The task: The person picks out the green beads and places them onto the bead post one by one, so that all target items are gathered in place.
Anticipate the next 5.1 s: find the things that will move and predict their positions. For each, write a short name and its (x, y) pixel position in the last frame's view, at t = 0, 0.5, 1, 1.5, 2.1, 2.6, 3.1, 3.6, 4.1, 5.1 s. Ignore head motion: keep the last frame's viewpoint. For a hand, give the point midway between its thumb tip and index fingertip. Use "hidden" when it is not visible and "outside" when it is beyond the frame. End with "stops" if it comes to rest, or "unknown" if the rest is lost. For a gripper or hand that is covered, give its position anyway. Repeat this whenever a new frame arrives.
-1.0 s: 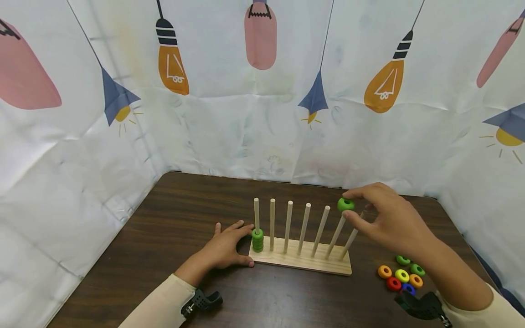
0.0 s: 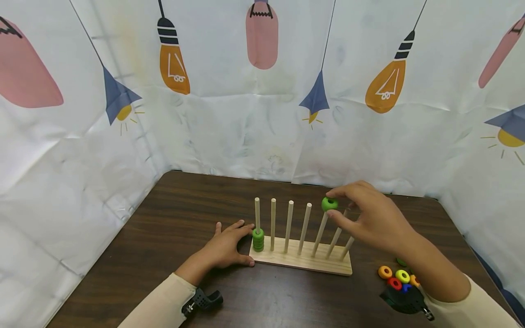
green bead: (330, 204) (322, 203) (312, 202) (303, 201) (292, 199) (284, 198) (278, 196) (268, 196) (260, 195) (258, 229)
right hand: (322, 208) (314, 206) (304, 206) (295, 204) (283, 204) (274, 202) (267, 201) (257, 199) (249, 199) (284, 196)

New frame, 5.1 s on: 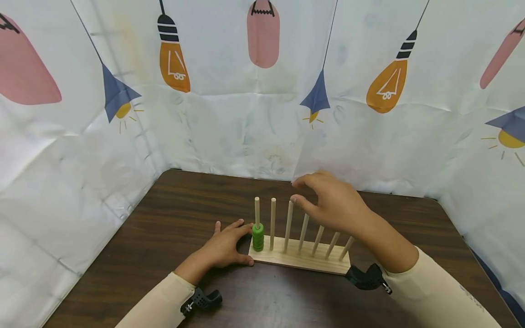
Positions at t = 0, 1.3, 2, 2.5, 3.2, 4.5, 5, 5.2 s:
green bead: (403, 260) (403, 260) (403, 260) (403, 260) (403, 259) (383, 243) (380, 236) (380, 233)
right hand: (285, 196) (369, 211) (381, 239) (393, 254) (395, 262) (373, 250) (372, 241) (372, 237)

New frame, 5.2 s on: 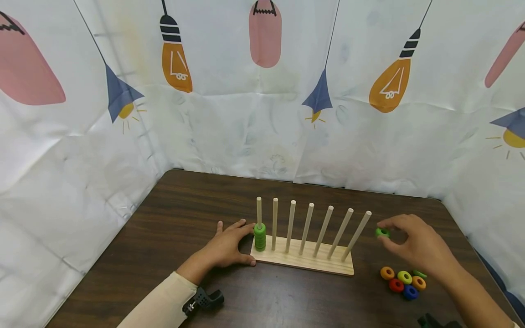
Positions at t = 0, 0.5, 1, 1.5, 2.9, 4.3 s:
green bead: (382, 233) (382, 226) (382, 216) (381, 211) (363, 205) (336, 201)
right hand: (375, 237) (373, 229) (375, 221) (373, 215) (354, 208) (327, 202)

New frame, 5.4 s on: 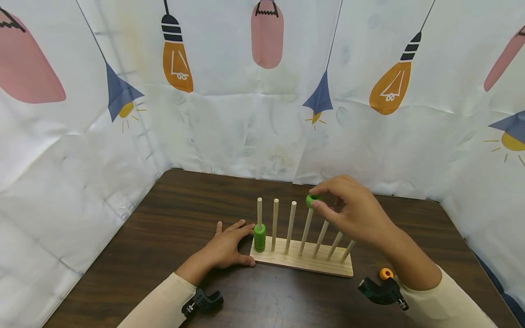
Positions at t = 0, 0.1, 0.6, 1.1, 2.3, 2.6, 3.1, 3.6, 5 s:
green bead: (313, 200) (311, 200) (300, 199) (292, 198) (267, 195) (259, 196) (259, 224) stops
right hand: (305, 202) (303, 202) (293, 201) (284, 200) (258, 196) (250, 197) (251, 198) (294, 195) (396, 227)

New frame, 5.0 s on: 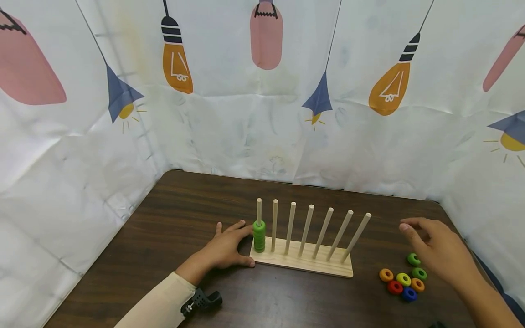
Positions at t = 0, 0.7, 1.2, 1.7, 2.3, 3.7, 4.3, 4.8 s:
green bead: (413, 260) (413, 260) (412, 256) (408, 254) (398, 240) (389, 216) (384, 211) (379, 210)
right hand: (396, 227) (410, 254) (405, 260) (400, 258) (391, 245) (381, 222) (374, 216) (369, 215)

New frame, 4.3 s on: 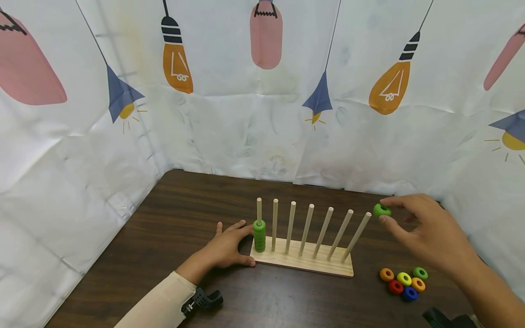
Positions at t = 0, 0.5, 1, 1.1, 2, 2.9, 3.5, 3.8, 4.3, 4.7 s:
green bead: (381, 210) (376, 209) (367, 209) (366, 209) (350, 206) (339, 205) (331, 205) (327, 204) (319, 204) (314, 202)
right hand: (374, 216) (369, 214) (361, 215) (359, 214) (345, 212) (333, 209) (326, 209) (321, 209) (313, 208) (308, 207)

